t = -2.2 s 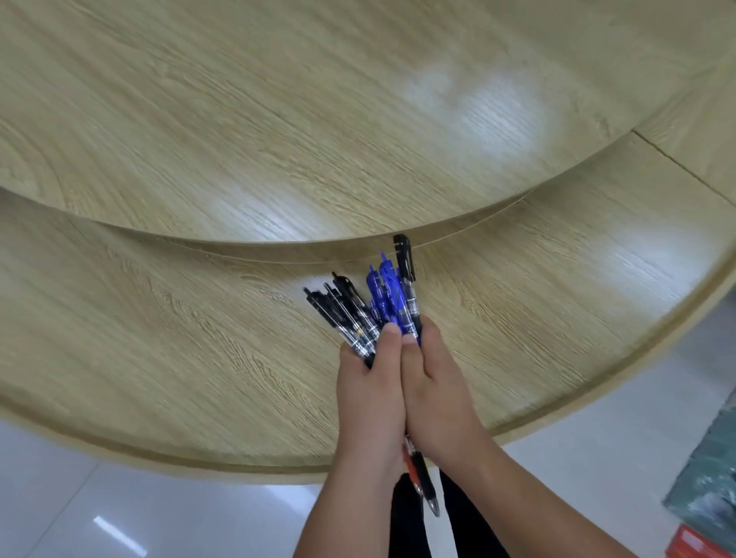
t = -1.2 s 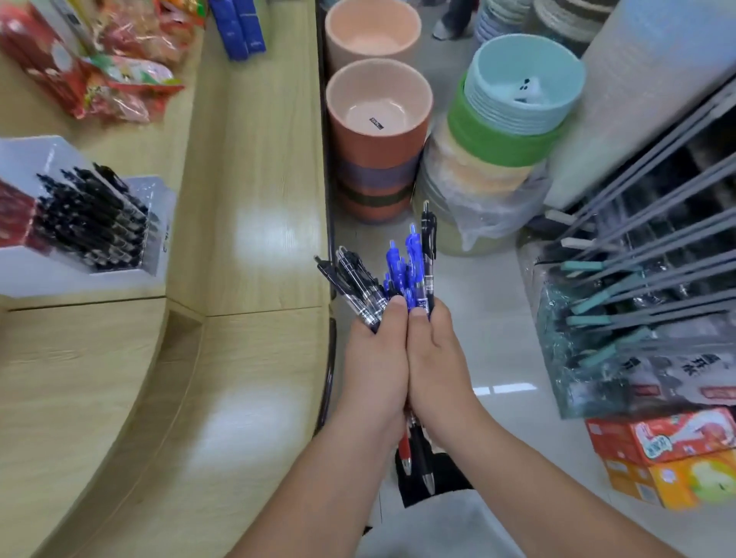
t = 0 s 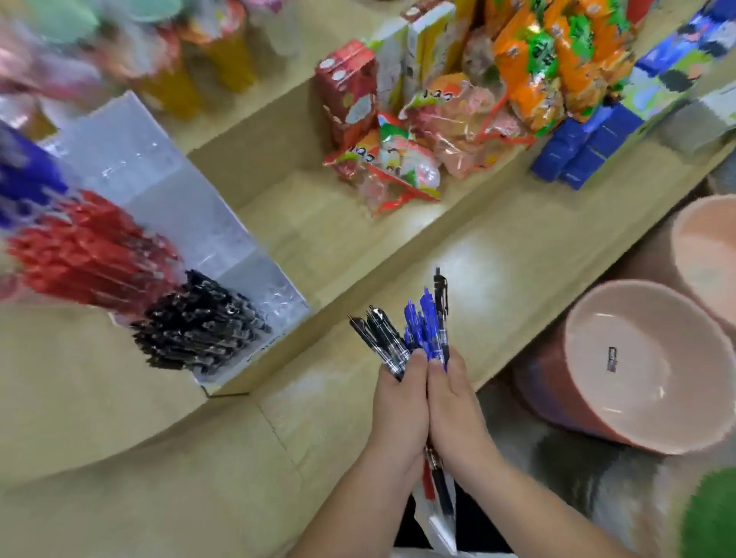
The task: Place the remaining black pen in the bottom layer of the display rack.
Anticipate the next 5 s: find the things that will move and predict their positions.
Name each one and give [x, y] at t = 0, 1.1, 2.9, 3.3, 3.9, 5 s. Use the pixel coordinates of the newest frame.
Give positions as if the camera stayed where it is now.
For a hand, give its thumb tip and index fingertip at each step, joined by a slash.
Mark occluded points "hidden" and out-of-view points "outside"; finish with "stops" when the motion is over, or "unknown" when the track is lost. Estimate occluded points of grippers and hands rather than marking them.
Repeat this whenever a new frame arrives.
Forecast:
bunch of mixed pens: [416, 357] [361, 367] [350, 367] stops
black click pen: hidden hidden [203, 279] [221, 262] [218, 286] [225, 285]
left hand: [424, 356]/[439, 357] [328, 366]/[318, 364] unknown
right hand: [431, 357]/[416, 351] [365, 323]/[369, 328] [255, 302]/[242, 298] [249, 287]/[247, 282] [248, 297]/[254, 292] [327, 361]/[339, 357]

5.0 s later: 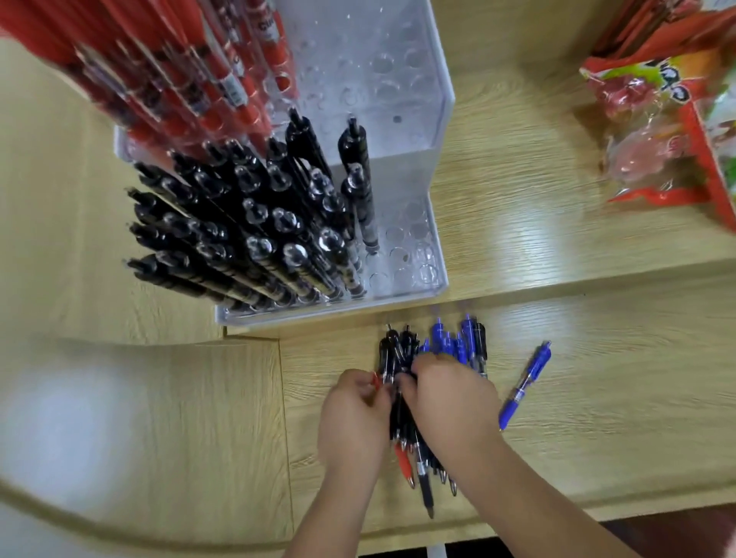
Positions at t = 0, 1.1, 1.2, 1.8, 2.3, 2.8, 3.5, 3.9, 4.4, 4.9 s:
black click pen: hidden [399, 188] [410, 171] [369, 206] [375, 203] stops
black click pen: hidden [315, 253] [306, 248] [314, 246] [338, 271] [438, 237] [380, 256] stops
red click pen: [403, 460] [403, 460] [403, 460] [403, 460] [403, 460] [403, 460] [403, 460] [403, 460] [385, 426] hidden
left hand: [386, 380]/[375, 378] [370, 297]/[358, 254] [369, 290]/[357, 251] [370, 278]/[350, 244] [381, 294]/[373, 270] [353, 300]/[346, 292] [354, 298]/[342, 300] [341, 353]/[331, 354] [392, 384]/[381, 379] [389, 354]/[377, 348]
right hand: [398, 363]/[414, 364] [394, 220]/[390, 208] [402, 207]/[398, 196] [369, 239]/[378, 231] [403, 280]/[392, 266] [404, 275]/[403, 265] [386, 287]/[412, 286] [470, 350]/[468, 336] [398, 426]/[424, 412] [440, 396]/[466, 415]

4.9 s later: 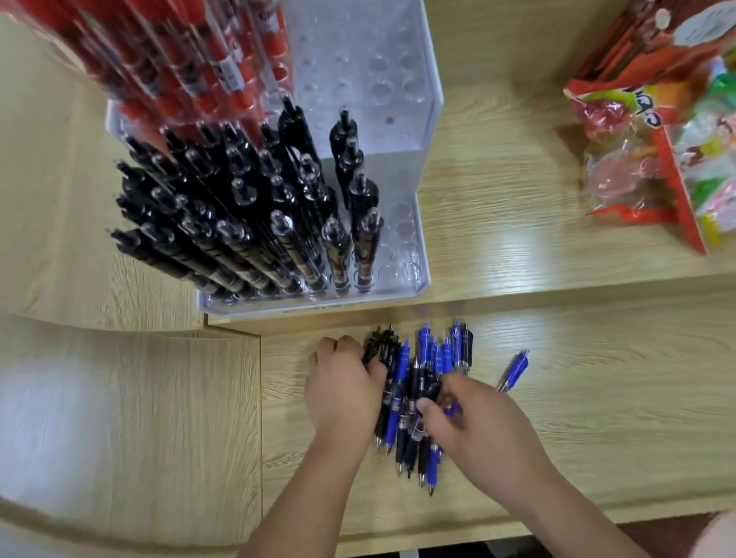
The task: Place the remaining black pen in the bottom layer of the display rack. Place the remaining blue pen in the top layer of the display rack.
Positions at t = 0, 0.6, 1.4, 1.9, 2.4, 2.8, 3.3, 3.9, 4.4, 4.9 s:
black click pen: [424, 414] [521, 155] [386, 152] [379, 143] [379, 143] [379, 143] [379, 143] [379, 143] [379, 143] hidden
black click pen: hidden [343, 289] [376, 238] [407, 214] [434, 157] [399, 179] [390, 197] [390, 197] [390, 197] hidden
left hand: [371, 355]/[359, 350] [375, 313]/[368, 268] [391, 255]/[384, 205] [430, 234]/[443, 170] [355, 230]/[320, 200] [357, 230]/[329, 197] [322, 296]/[304, 271] [408, 381]/[391, 371] [421, 386]/[422, 363] unknown
right hand: [418, 397]/[443, 417] [515, 192]/[523, 166] [377, 161]/[401, 169] [417, 245]/[399, 219] [414, 197]/[421, 187] [389, 214]/[394, 211] [455, 280]/[453, 274] [430, 403]/[444, 413] [482, 429]/[493, 414] unknown

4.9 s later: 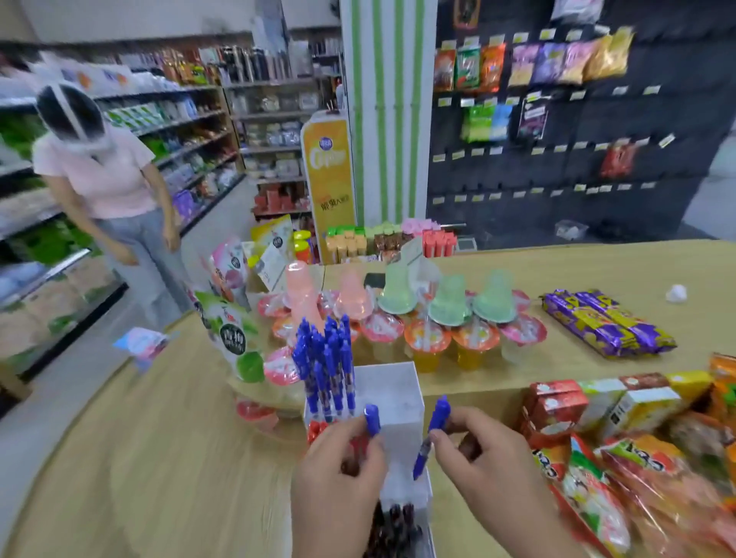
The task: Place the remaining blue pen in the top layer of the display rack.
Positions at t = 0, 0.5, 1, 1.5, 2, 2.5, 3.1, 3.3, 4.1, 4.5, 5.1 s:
blue click pen: [431, 437] [381, 322] [363, 331] [358, 327] [353, 322] [353, 322] hidden hidden hidden hidden hidden
blue click pen: [371, 423] [346, 353] [349, 335] [359, 335] [371, 343] [361, 351] stops
blue click pen: outside outside outside outside outside outside outside outside outside outside [463, 520]
black click pen: hidden hidden hidden hidden hidden hidden hidden hidden outside outside [417, 539]
left hand: [384, 439]/[384, 438] [352, 356]/[357, 335] [354, 344]/[357, 346] [358, 339]/[360, 354] [334, 345]/[325, 319] [324, 351]/[309, 321] [391, 491]/[389, 470] outside outside outside [428, 536]/[421, 527]
right hand: [430, 443]/[435, 441] [382, 326]/[382, 334] [365, 337]/[365, 341] [372, 336]/[364, 328] [367, 349]/[370, 351] [359, 361]/[362, 360] [468, 464]/[465, 458] outside outside outside [461, 530]/[459, 531]

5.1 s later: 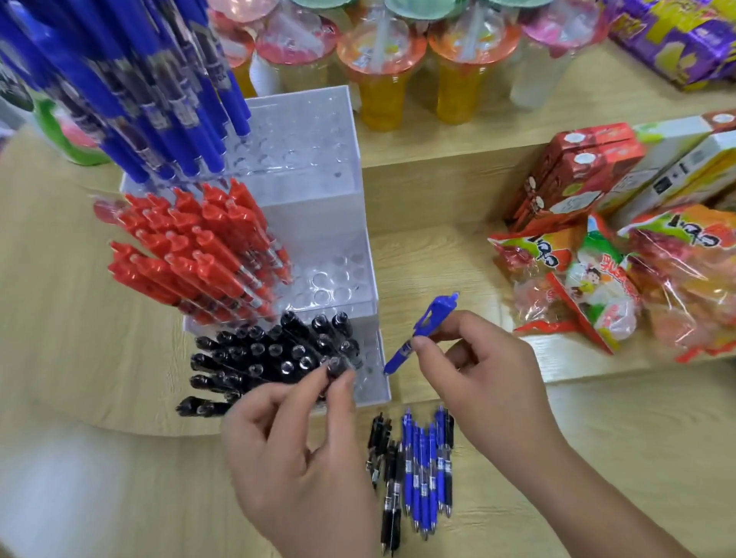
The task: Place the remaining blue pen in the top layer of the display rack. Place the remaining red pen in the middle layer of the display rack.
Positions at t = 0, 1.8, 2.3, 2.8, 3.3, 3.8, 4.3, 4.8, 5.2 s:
blue click pen: [420, 335] [415, 346] [419, 306] outside outside outside [158, 2] hidden hidden
black click pen: [336, 368] [350, 353] hidden hidden hidden hidden hidden hidden [353, 365]
left hand: [360, 360]/[340, 354] [360, 363]/[349, 342] [354, 380]/[338, 359] [147, 179]/[114, 140] [185, 147]/[57, 34] [175, 142]/[92, 49] [83, 213]/outside [305, 473]/[302, 464] [340, 479]/[321, 466]
right hand: [417, 343]/[414, 345] [406, 360]/[406, 352] [417, 329]/[409, 314] [280, 49]/[279, 24] [192, 0]/[201, 8] [170, 32]/[194, 54] [315, 125]/[309, 99] [433, 454]/[426, 448] [360, 457]/[383, 469]

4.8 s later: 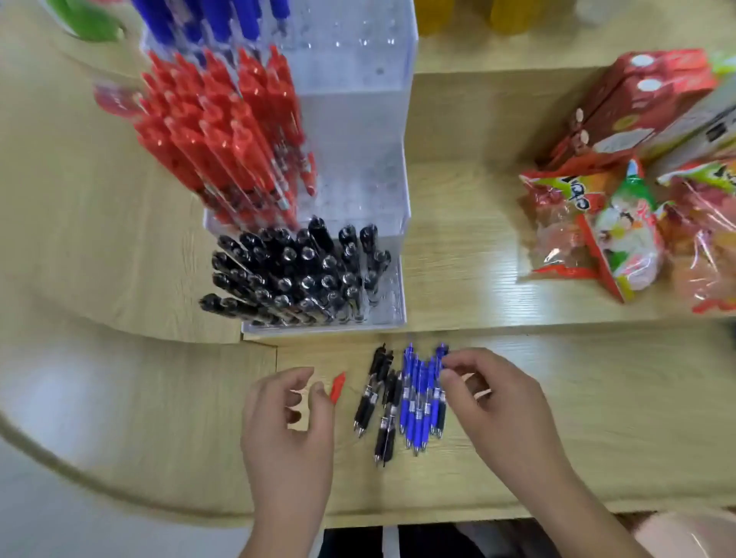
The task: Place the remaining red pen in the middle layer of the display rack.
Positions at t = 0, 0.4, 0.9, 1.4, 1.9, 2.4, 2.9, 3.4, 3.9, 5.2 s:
red click pen: [335, 394] [331, 398] [335, 386] [342, 381] [333, 365] [304, 313] [315, 299] [328, 312] [347, 325] [307, 141]
black click pen: [376, 391] [376, 391] [361, 386] [367, 385] [409, 360] [399, 289] [375, 295] [372, 306] [368, 308] hidden
left hand: [318, 381]/[318, 371] [341, 398]/[323, 386] [340, 388]/[338, 387] [344, 383]/[346, 384] [340, 379]/[341, 364] [310, 324]/[330, 320] [317, 310]/[329, 297] [332, 321]/[341, 306] [354, 335]/[368, 323] [266, 208]/[208, 143]
right hand: [443, 375]/[438, 368] [363, 380]/[382, 393] [359, 381]/[372, 402] [372, 373]/[377, 378] [403, 378]/[409, 376] [395, 299]/[400, 297] [373, 310]/[388, 309] [375, 315]/[390, 312] [368, 369]/[366, 334] [290, 171]/[298, 162]

